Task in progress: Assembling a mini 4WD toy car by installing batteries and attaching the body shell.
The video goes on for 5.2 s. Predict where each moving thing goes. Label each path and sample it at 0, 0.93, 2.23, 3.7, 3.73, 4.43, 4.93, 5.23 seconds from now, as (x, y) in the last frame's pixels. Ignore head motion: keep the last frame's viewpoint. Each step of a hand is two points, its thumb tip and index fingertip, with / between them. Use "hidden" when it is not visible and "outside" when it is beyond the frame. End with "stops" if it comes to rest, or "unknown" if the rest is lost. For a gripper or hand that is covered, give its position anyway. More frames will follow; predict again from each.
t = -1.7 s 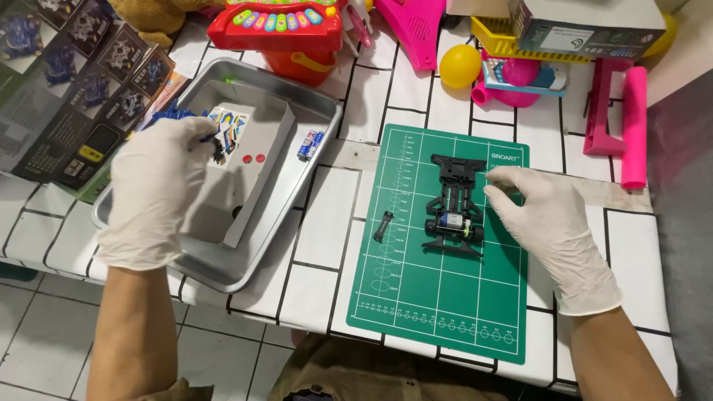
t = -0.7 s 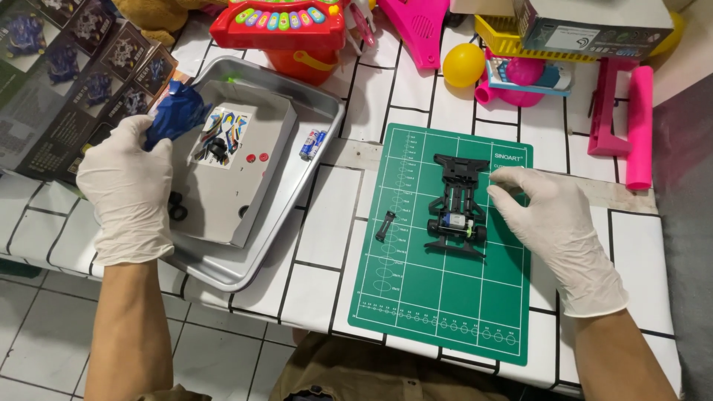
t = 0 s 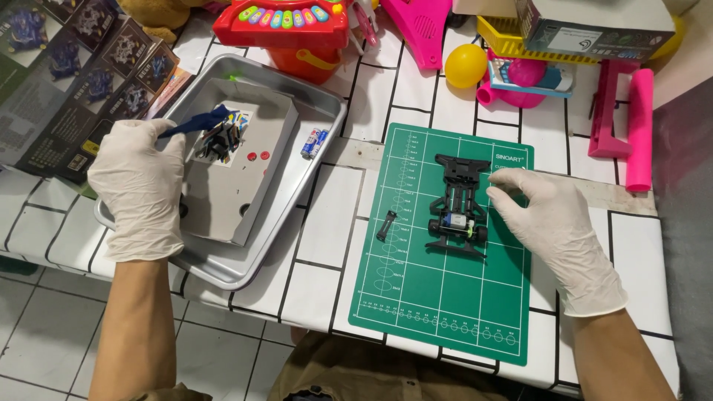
blue car body shell: (198, 123) (227, 142) stops
left hand: (180, 138)/(167, 122) (258, 180)/(236, 126) (287, 175)/(303, 148) (276, 181)/(282, 179) (277, 182)/(282, 178) (262, 171)/(266, 148) (278, 152)/(263, 164) (392, 184)/(385, 182)
right hand: (492, 190)/(490, 178) (490, 191)/(489, 180) (488, 193)/(484, 183) (487, 193)/(484, 184) (487, 193)/(485, 184) (489, 193)/(486, 183) (489, 191)/(485, 177) (476, 209)/(472, 193)

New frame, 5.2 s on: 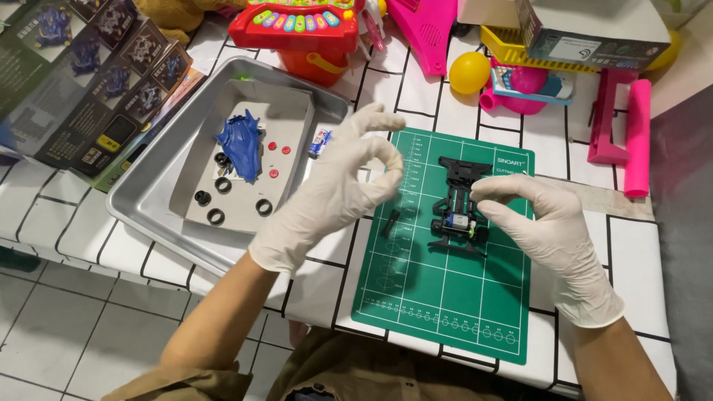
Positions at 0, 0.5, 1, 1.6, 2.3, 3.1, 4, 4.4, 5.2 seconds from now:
thin metal axle: (399, 169) (487, 194) (489, 185) (503, 176) (486, 178) (477, 182) (472, 185) stops
black plastic wheel: (222, 159) (222, 159) (222, 159) (225, 154) (393, 163) (465, 177) (464, 179) stops
left hand: (400, 180)/(393, 177) (479, 196)/(478, 197) (370, 161)/(368, 134) (210, 161)/(222, 154) (398, 186)/(410, 147) (469, 192)/(477, 160) (468, 195)/(477, 167) (470, 194)/(479, 166) (470, 196)/(482, 168)
right hand: (480, 207)/(476, 192) (472, 214)/(497, 189) (490, 195)/(496, 178) (506, 189)/(494, 185) (498, 184)/(488, 186) (492, 186)/(480, 179) (488, 191)/(475, 184) (488, 191)/(474, 185) (489, 197)/(472, 204)

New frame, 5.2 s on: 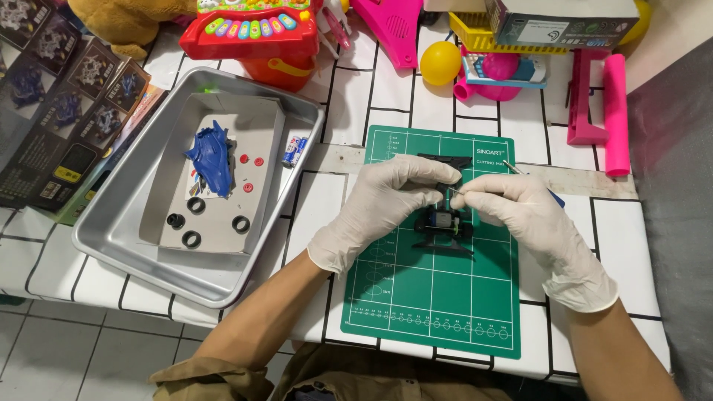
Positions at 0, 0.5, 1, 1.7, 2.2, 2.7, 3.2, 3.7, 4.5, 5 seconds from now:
left hand: (449, 198)/(459, 169) (446, 200)/(457, 172) (448, 194)/(452, 165) (452, 198)/(453, 169) (448, 203)/(459, 177) (451, 205)/(463, 183) (455, 203)/(469, 187) (451, 202)/(452, 177) (434, 200)/(432, 172) (233, 240)/(240, 213)
right hand: (468, 197)/(452, 205) (468, 199)/(453, 208) (464, 198)/(452, 188) (464, 195)/(452, 192) (460, 198)/(449, 188) (460, 199)/(449, 198) (465, 202)/(450, 200) (465, 195)/(450, 190) (460, 190)/(457, 191) (460, 194)/(463, 191)

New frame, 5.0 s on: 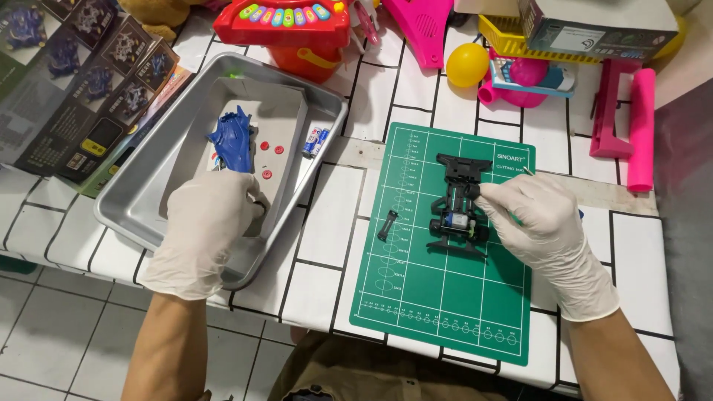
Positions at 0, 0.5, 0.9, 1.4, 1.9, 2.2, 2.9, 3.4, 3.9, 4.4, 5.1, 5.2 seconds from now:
black rubber tire: (257, 208) (307, 171) (463, 173) (465, 186) (469, 190) (469, 193) (469, 194) (469, 195) stops
left hand: (249, 224)/(257, 199) (286, 182)/(321, 153) (457, 185)/(477, 154) (462, 197)/(474, 162) (467, 200)/(476, 165) (465, 201)/(477, 168) (470, 204)/(477, 172) (467, 205)/(478, 175) (469, 206)/(475, 172) (467, 207)/(477, 178) (468, 211)/(476, 180) (469, 212)/(475, 179)
right hand: (478, 195)/(482, 192) (479, 197)/(481, 191) (485, 192)/(480, 190) (486, 191)/(478, 189) (485, 192)/(476, 189) (484, 192)/(475, 191) (483, 195)/(473, 193) (483, 197)/(471, 194) stops

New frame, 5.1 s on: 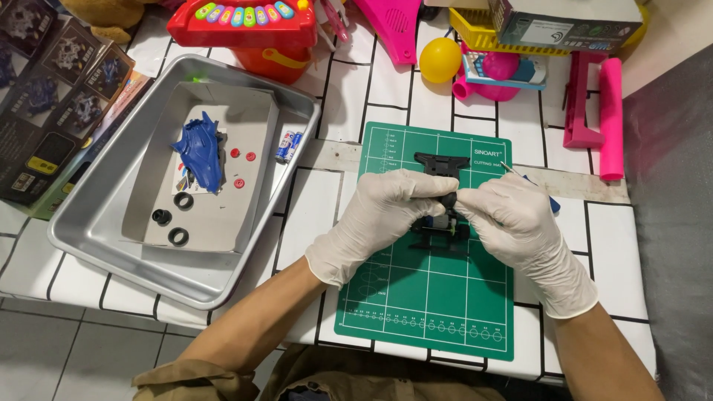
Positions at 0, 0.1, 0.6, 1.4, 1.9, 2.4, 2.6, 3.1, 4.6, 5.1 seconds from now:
black plastic wheel: (450, 200) (451, 200) (453, 199) (451, 201) (450, 202) (455, 191) (454, 197) (457, 184) (454, 196) hidden
black rubber tire: (448, 200) (448, 200) (452, 199) (450, 201) (448, 202) (454, 191) (453, 197) (455, 184) (453, 196) hidden
left hand: (450, 213)/(456, 180) (451, 213)/(456, 180) (449, 209)/(453, 179) (455, 210)/(455, 188) (451, 212)/(452, 185) (452, 197)/(457, 170) (453, 208)/(458, 178) (458, 197)/(462, 163) (456, 212)/(455, 183) (238, 158)/(251, 189)
right hand: (461, 199)/(448, 197) (462, 199)/(448, 198) (464, 197)/(456, 199) (461, 198)/(449, 200) (457, 199)/(448, 204) (465, 195)/(462, 193) (466, 196)/(460, 199) (466, 186)/(462, 184) (461, 196)/(462, 190) (483, 177)/(477, 171)

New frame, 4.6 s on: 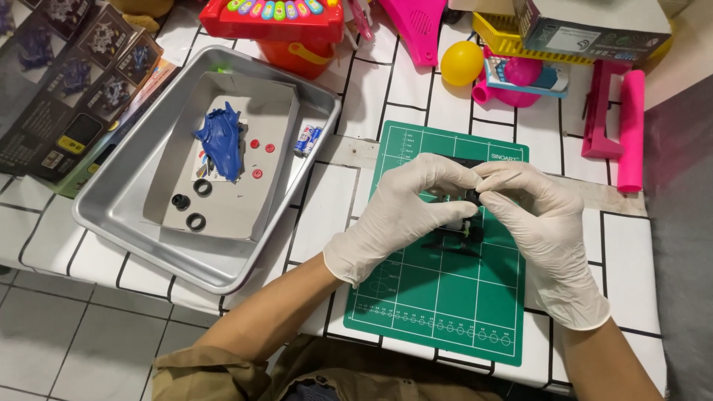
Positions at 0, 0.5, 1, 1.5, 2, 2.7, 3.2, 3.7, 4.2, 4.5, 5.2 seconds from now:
black plastic wheel: (474, 196) hidden hidden hidden hidden hidden hidden hidden (502, 182) (498, 181) (490, 184)
black rubber tire: (472, 196) hidden hidden hidden hidden hidden hidden hidden (502, 182) (498, 181) (490, 184)
black plastic wheel: (180, 202) (181, 203) (181, 204) (182, 180) (411, 184) (433, 182) stops
left hand: (474, 213)/(476, 183) (263, 147)/(272, 178) (162, 215)/(171, 211) (177, 190)/(191, 170) (413, 196)/(427, 161) (434, 194)/(441, 169) stops
right hand: (480, 197)/(481, 191) (502, 180)/(496, 174) (508, 178)/(501, 173) (516, 179)/(509, 176) (511, 180)/(504, 178) (511, 184)/(498, 174) (511, 182)/(500, 173) (505, 184)/(494, 175) (498, 192)/(496, 161) (496, 190)/(493, 168) (488, 194)/(485, 169)

